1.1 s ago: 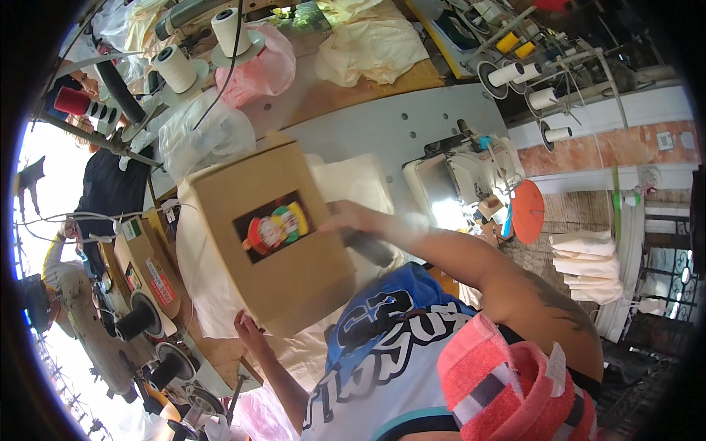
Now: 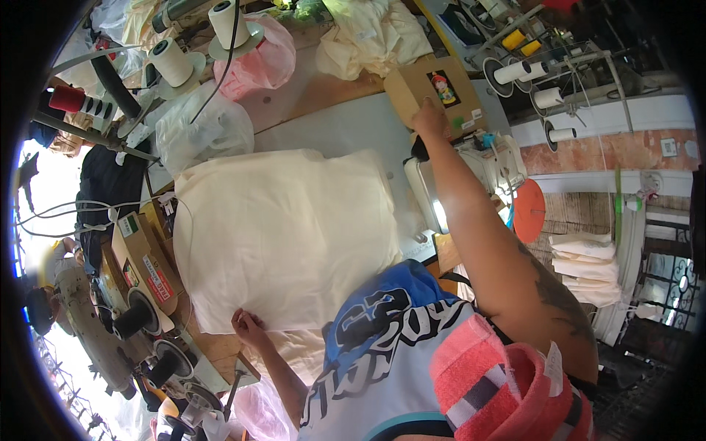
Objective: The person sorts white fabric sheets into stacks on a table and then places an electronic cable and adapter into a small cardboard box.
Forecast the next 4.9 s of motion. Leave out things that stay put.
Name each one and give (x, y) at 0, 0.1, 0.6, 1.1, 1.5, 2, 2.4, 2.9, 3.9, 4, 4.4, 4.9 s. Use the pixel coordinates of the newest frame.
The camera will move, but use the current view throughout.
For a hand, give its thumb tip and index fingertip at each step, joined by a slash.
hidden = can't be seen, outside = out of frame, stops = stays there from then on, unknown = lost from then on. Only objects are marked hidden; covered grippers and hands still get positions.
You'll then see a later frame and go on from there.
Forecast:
cardboard box with red fragile label: (146, 268) (146, 268) (146, 268) (146, 268) (146, 268) (138, 260) (133, 257) (139, 257) (140, 262) (140, 263) stops
black electronic adapter: (420, 148) (428, 146) (313, 258) (313, 258) (313, 258) (313, 258) (313, 258) (313, 258) (313, 258) (313, 258) (313, 258) (301, 247)
left hand: (243, 311)/(240, 309) (243, 312)/(240, 309) (244, 311)/(243, 310) (251, 305)/(248, 303) (196, 289)/(190, 297) (166, 273)/(157, 283) (151, 270)/(144, 276) (142, 300)/(145, 293) (172, 278)/(176, 298) (171, 279)/(178, 298) (172, 283)/(181, 308) (188, 288)/(183, 315)
right hand: (417, 117)/(430, 98) (425, 113)/(436, 97) (321, 160)/(329, 160) (282, 257)/(277, 244) (284, 254)/(276, 242) (272, 249)/(269, 238) (270, 249)/(270, 240) (268, 251)/(267, 242) (268, 247)/(268, 237) (269, 248)/(269, 237) (268, 242)/(271, 234) (307, 260)/(305, 227)

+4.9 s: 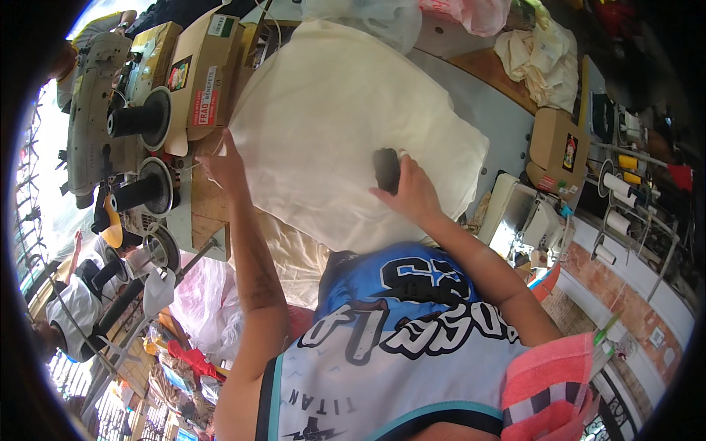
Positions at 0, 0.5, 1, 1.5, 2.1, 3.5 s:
black electronic adapter: (386, 171) (381, 187) (427, 264) (440, 231) (414, 204) (414, 196)
left hand: (229, 130)/(200, 153) (356, 183)/(354, 162) (414, 282)/(398, 255) (368, 273)/(353, 281) (377, 312)/(371, 313) (415, 335)/(413, 333)
right hand: (380, 185)/(401, 156) (389, 202)/(390, 170) (432, 271)/(427, 246) (441, 226)/(440, 211) (413, 194)/(413, 181) (423, 180)/(412, 174)

